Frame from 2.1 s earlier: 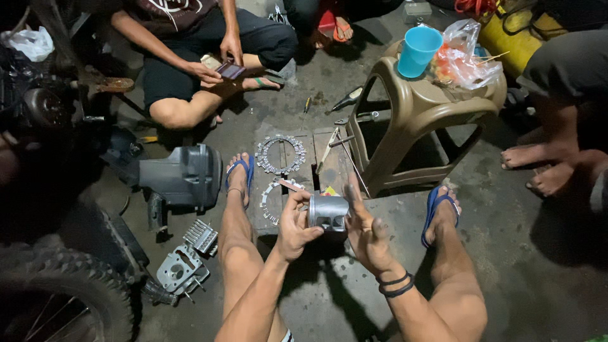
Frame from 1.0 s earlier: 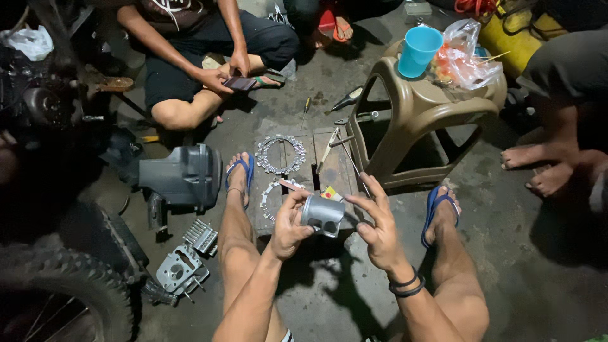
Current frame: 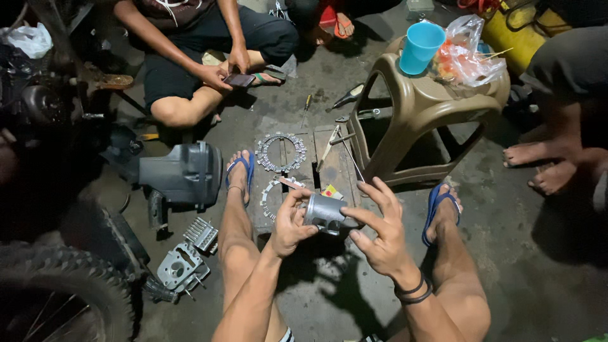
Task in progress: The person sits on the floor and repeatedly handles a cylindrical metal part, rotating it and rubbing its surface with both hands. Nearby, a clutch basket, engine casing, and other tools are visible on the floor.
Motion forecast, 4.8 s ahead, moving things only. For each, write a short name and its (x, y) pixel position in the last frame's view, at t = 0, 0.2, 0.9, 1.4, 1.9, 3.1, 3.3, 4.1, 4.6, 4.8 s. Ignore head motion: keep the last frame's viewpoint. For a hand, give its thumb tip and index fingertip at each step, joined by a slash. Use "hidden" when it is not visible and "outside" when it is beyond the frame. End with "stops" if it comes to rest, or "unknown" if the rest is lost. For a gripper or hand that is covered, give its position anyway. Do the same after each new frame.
silver metal piston: (327, 214) (327, 216) (327, 218) (327, 215) (327, 209) (326, 206) (327, 206) (322, 199) stops
left hand: (319, 229)/(311, 192) (318, 230)/(311, 193) (317, 231)/(311, 195) (320, 228)/(311, 192) (323, 224)/(310, 192) (326, 223)/(308, 192) (327, 225)/(309, 192) (326, 216)/(302, 186) (321, 214)/(299, 187) (321, 214)/(300, 187)
right hand: (352, 232)/(344, 210) (351, 232)/(343, 210) (356, 235)/(346, 212) (349, 236)/(345, 208) (347, 226)/(344, 199) (336, 231)/(337, 199) (322, 242)/(327, 205) (326, 228)/(333, 195) (320, 238)/(329, 202) (326, 232)/(333, 197)

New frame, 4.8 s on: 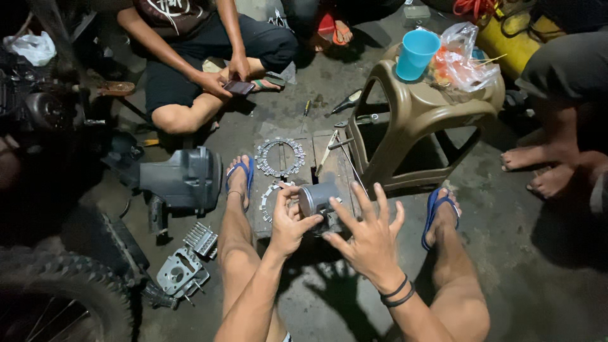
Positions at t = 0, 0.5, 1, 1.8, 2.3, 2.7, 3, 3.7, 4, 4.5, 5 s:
right hand: (325, 236)/(331, 200) (321, 233)/(327, 201) (321, 238)/(327, 204) (324, 227)/(331, 198) (318, 234)/(326, 200) (321, 227)/(334, 192) (316, 234)/(324, 198) (318, 231)/(327, 196) (309, 239)/(317, 203) (323, 221)/(335, 190) (309, 240)/(318, 201)

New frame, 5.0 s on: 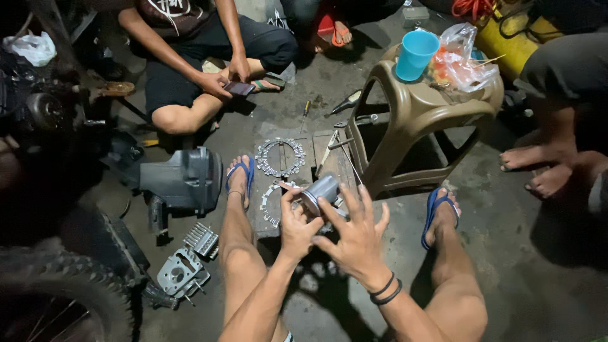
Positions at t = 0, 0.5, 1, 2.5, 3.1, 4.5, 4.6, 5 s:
silver metal piston: (321, 195) (324, 199) (325, 198) (326, 201) (327, 203) (328, 205) stops
left hand: (324, 217)/(296, 187) (330, 219)/(305, 193) (327, 219)/(305, 193) (327, 219)/(308, 197) (325, 218)/(309, 198) (325, 218)/(312, 199) (326, 218)/(313, 198) (329, 219)/(317, 202)
right hand: (310, 239)/(319, 201) (335, 215)/(342, 189) (315, 239)/(322, 204) (334, 217)/(342, 189) (321, 232)/(329, 201) (324, 236)/(332, 199) (333, 225)/(343, 190) (335, 226)/(344, 189)

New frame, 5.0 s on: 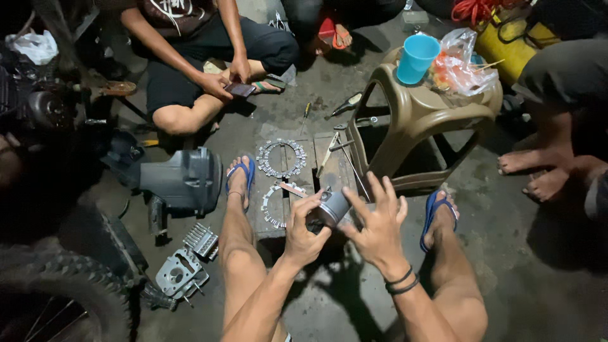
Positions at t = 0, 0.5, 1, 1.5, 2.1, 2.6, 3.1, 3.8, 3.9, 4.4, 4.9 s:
right hand: (337, 226)/(345, 190) (328, 245)/(330, 208) (343, 220)/(348, 189) (325, 245)/(329, 209) (336, 230)/(345, 193) (324, 247)/(326, 208) (341, 230)/(345, 195) (336, 229)/(346, 192) (327, 247)/(332, 205) (336, 232)/(345, 193) (321, 248)/(326, 208)

